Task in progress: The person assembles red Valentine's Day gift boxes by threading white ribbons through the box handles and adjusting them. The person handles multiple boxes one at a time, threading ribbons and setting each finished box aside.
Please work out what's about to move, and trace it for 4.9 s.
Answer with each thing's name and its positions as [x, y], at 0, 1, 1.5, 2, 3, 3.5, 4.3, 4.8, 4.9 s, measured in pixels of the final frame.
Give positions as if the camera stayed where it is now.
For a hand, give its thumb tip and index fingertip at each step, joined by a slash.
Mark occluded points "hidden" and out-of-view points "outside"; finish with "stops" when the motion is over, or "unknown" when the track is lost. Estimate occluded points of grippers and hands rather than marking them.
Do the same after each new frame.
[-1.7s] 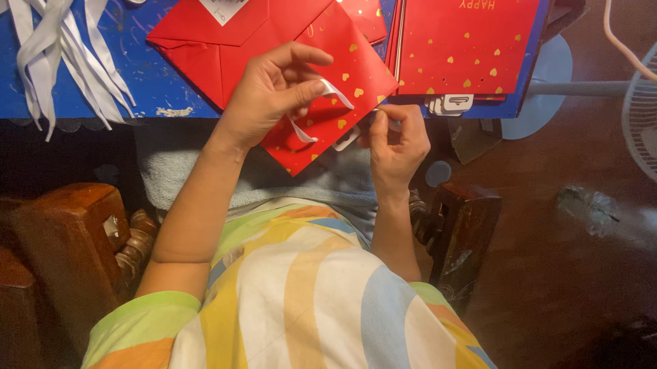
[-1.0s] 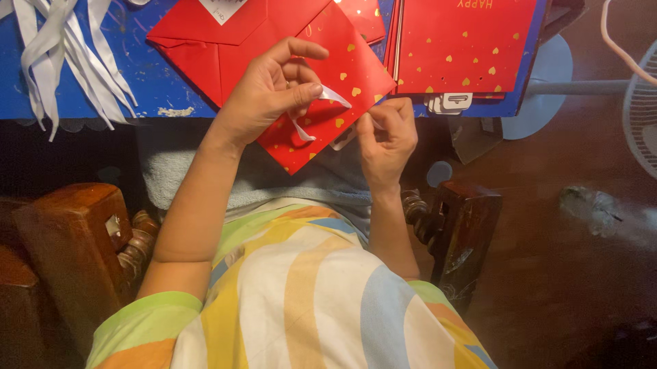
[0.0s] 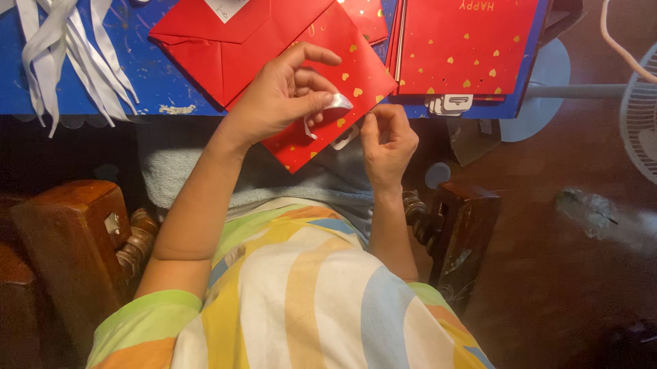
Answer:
red Valentine gift bag with gold hearts: [282, 59] [280, 57] [273, 43] [265, 40] [280, 1] [247, 19] [246, 27] stops
white ribbon: [331, 101] [372, 110] [344, 127] hidden hidden hidden hidden hidden hidden
white ribbon: hidden hidden hidden hidden hidden hidden outside [285, 58] [324, 62]
left hand: [332, 100]/[337, 65] [349, 136]/[351, 89] [318, 103]/[307, 95] [271, 55]/[261, 52] [284, 117]/[263, 122] [302, 61]/[296, 57] [156, 8]/[142, 3] [295, 109]/[272, 86] [302, 116]/[278, 94]
right hand: [365, 114]/[369, 113] [396, 113]/[397, 116] [349, 117]/[351, 101] [294, 147]/[293, 135] [390, 93]/[389, 96] [332, 86]/[347, 51] [274, 103]/[256, 85] [320, 88]/[303, 79] [333, 90]/[322, 83]

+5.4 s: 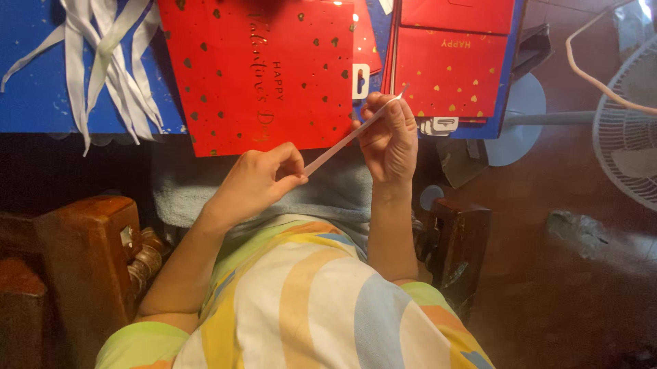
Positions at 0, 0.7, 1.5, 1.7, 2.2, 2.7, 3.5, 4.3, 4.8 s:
red Valentine gift bag with gold hearts: [262, 72] [252, 76] stops
white ribbon: [351, 137] [360, 158] [312, 120] [313, 119] [310, 116] [315, 116] [299, 102] [273, 89] [274, 82]
left hand: [305, 179]/[297, 169] [343, 118]/[328, 52] [304, 120]/[300, 85] [304, 119]/[298, 86] [305, 121]/[307, 107] [314, 119]/[314, 112] [294, 103]/[294, 83] [287, 99]/[279, 91] [303, 104]/[294, 100]
right hand: [395, 105]/[385, 102] [406, 117]/[391, 110] [315, 125]/[319, 118] [317, 124]/[320, 116] [324, 124]/[319, 108] [331, 118]/[327, 103] [326, 121]/[326, 110] stops

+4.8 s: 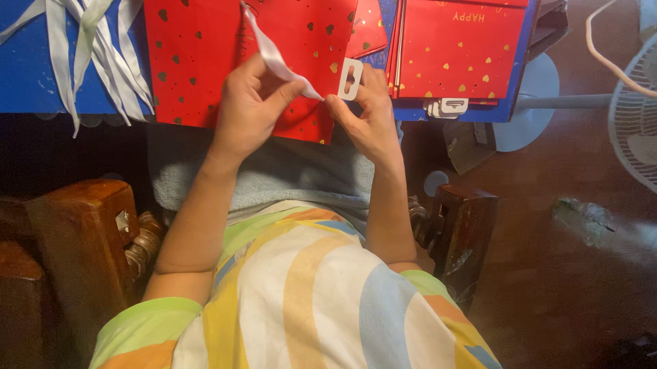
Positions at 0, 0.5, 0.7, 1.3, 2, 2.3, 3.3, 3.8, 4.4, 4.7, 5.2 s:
white ribbon: [273, 58] [268, 73] [265, 75] [250, 50] [238, 57] [224, 55] [284, 131] [291, 125] [296, 121] [298, 121] [289, 119]
left hand: [303, 83]/[295, 79] [321, 103]/[309, 95] [318, 100]/[302, 98] [319, 100]/[310, 90] [130, 5]/[155, 22] outside/[101, 13] [298, 54]/[315, 46] [302, 48]/[314, 44] [311, 50]/[320, 47] [316, 51]/[322, 46] [318, 39]/[312, 33]
right hand: [327, 102]/[329, 89] [327, 99]/[328, 88] [327, 100]/[328, 89] [327, 100]/[328, 86] [329, 100]/[328, 84] [330, 98]/[327, 82] [329, 100]/[341, 49] [328, 101]/[338, 50] [331, 99]/[338, 50] [331, 101]/[339, 50] [332, 103]/[332, 55]

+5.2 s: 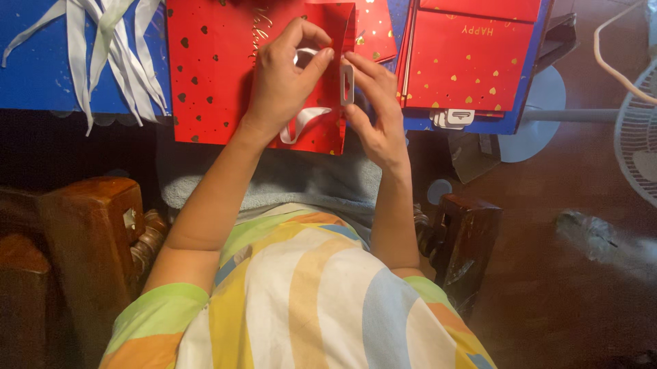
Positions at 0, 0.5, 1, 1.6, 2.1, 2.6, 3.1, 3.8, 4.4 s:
white ribbon: [298, 125] [301, 125] [298, 123] [297, 119] [285, 109] [294, 93] [295, 57] [300, 72] [310, 77]
left hand: [329, 48]/[324, 42] [330, 57]/[328, 43] [321, 51]/[323, 40] [315, 47]/[323, 37] [311, 41]/[313, 32] [296, 28]/[298, 28] [295, 28]/[298, 25] [309, 46]/[308, 24] [314, 51]/[311, 27]
right hand: [341, 111]/[343, 64] [344, 68]/[353, 33] [337, 67]/[360, 28] [362, 62]/[364, 40] [342, 67]/[348, 60] [373, 60]/[370, 47] [361, 63]/[359, 59] [348, 70]/[349, 64] [359, 65]/[359, 61]

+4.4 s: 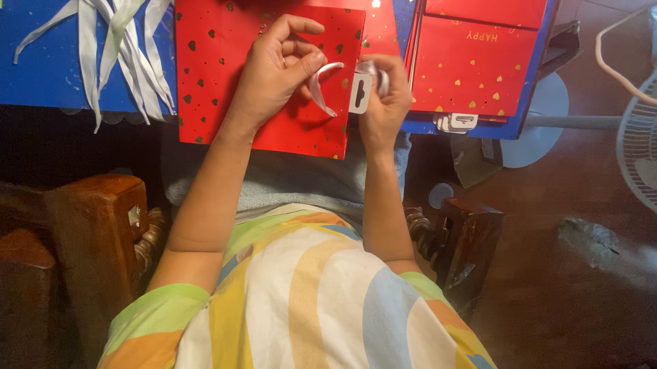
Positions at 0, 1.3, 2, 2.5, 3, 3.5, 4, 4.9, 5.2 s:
red Valentine gift bag with gold hearts: [267, 74] [269, 69] [273, 54] [424, 8] outside outside stops
white ribbon: [316, 80] [322, 95] hidden hidden hidden hidden hidden hidden hidden
white ribbon: [118, 25] hidden hidden hidden hidden hidden hidden [221, 15] [259, 58]
left hand: [320, 55]/[318, 31] [320, 146]/[348, 90] [280, 118]/[263, 45] [333, 137]/[312, 98] [342, 113]/[347, 82] [203, 33]/[201, 17] [134, 4]/outside [247, 30]/[252, 0] [242, 29]/[270, 23]
right hand: [365, 69]/[364, 65] [325, 120]/[331, 112] [294, 232]/[366, 76] [521, 77]/[550, 46] outside [234, 13]/outside [203, 36]/[184, 30] [263, 92]/[241, 78] [304, 105]/[302, 102]

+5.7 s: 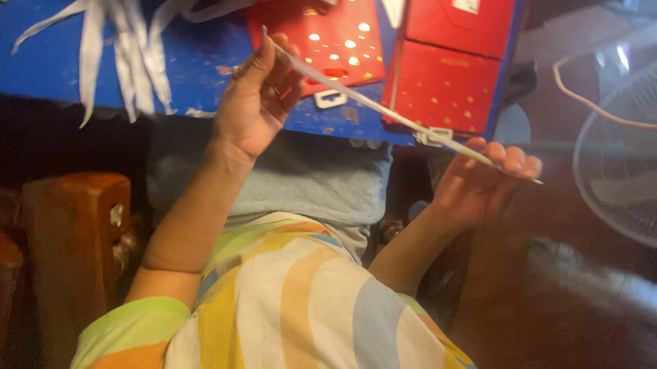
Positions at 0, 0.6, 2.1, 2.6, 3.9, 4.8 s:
white ribbon: [395, 116] [467, 272] [403, 156] [341, 126] [335, 116] [330, 115]
red Valentine gift bag with gold hearts: [452, 56] [441, 93] [303, 86] [295, 92] stops
left hand: [271, 49]/[286, 47] [406, 140]/[415, 115] [344, 123]/[336, 122] [329, 126]/[323, 125] [329, 108]/[324, 107] [326, 111]/[325, 112]
right hand: [525, 182]/[528, 180] [564, 329]/[557, 331] [417, 158]/[419, 153] [348, 129]/[353, 126] [346, 135]/[353, 127] [350, 131]/[352, 126]

